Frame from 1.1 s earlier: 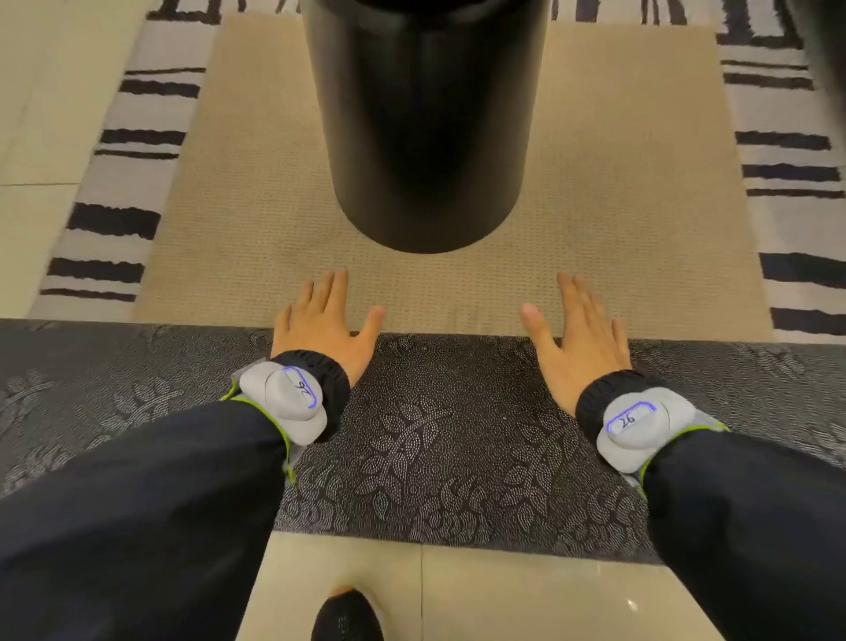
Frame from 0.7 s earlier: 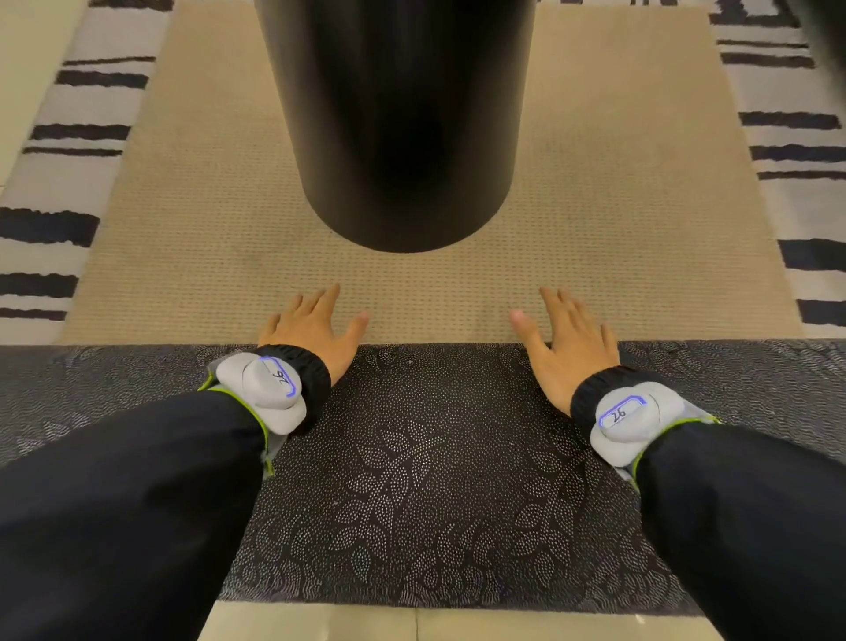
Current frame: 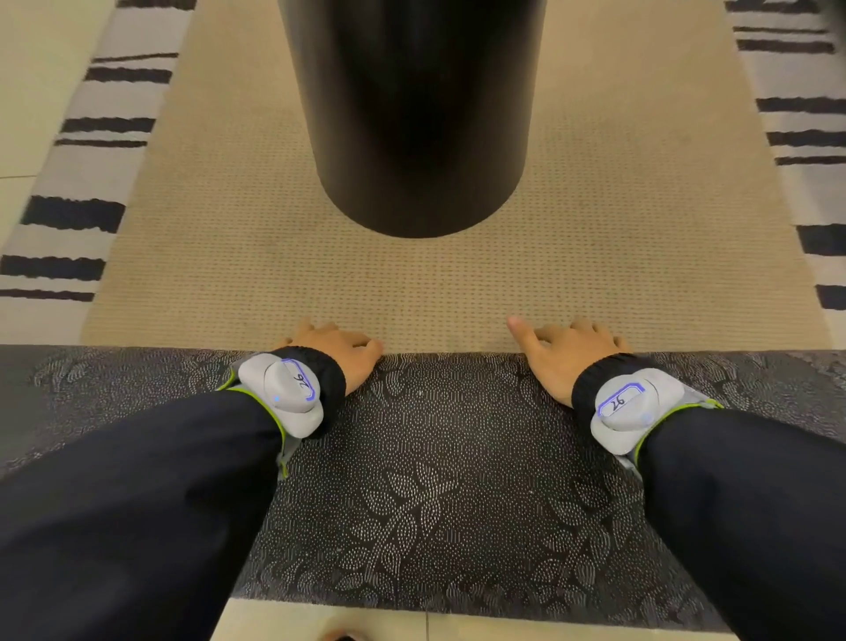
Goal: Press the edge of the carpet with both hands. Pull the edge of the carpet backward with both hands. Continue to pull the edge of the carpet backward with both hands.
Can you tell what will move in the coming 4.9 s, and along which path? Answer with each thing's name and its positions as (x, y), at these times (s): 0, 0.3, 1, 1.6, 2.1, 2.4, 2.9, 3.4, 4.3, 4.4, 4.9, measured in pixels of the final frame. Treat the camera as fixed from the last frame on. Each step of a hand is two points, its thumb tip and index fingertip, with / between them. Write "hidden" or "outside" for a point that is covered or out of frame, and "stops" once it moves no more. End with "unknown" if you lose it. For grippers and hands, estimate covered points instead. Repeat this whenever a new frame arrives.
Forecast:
beige carpet with striped border: (430, 304) (441, 348) (476, 441) (460, 567) outside outside outside outside outside outside outside
left hand: (378, 341)/(377, 349) (386, 412)/(376, 404) (413, 532)/(388, 502) outside outside outside outside outside outside outside outside
right hand: (512, 323)/(530, 340) (522, 398)/(535, 412) (544, 538)/(558, 518) outside outside outside outside outside outside outside outside

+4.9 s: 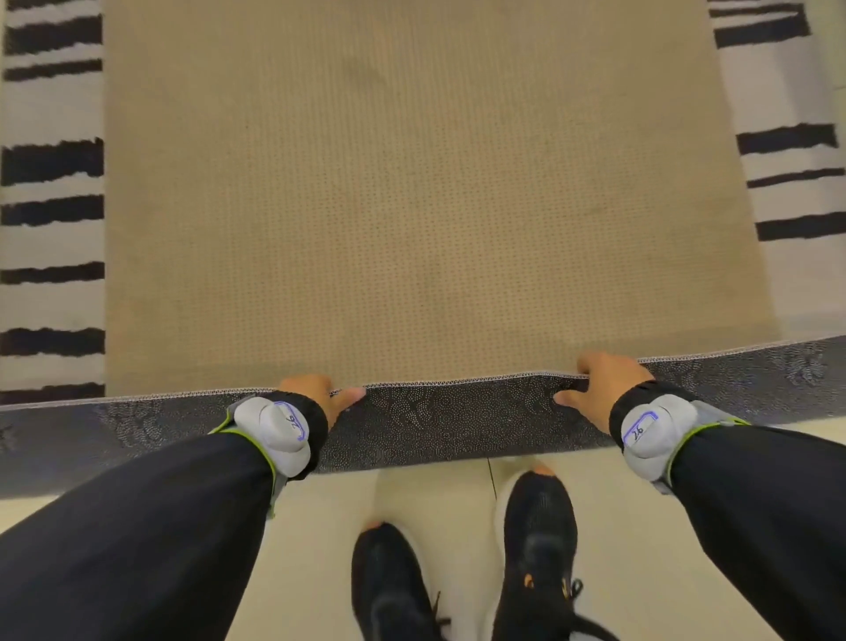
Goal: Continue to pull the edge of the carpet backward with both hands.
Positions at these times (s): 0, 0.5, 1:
beige carpet with striped border: (423, 218) (465, 291) (453, 326)
left hand: (362, 384)/(328, 413) (360, 499)/(332, 543) (391, 525)/(358, 529)
right hand: (555, 391)/(580, 375) (583, 505)/(602, 514) (560, 502)/(577, 506)

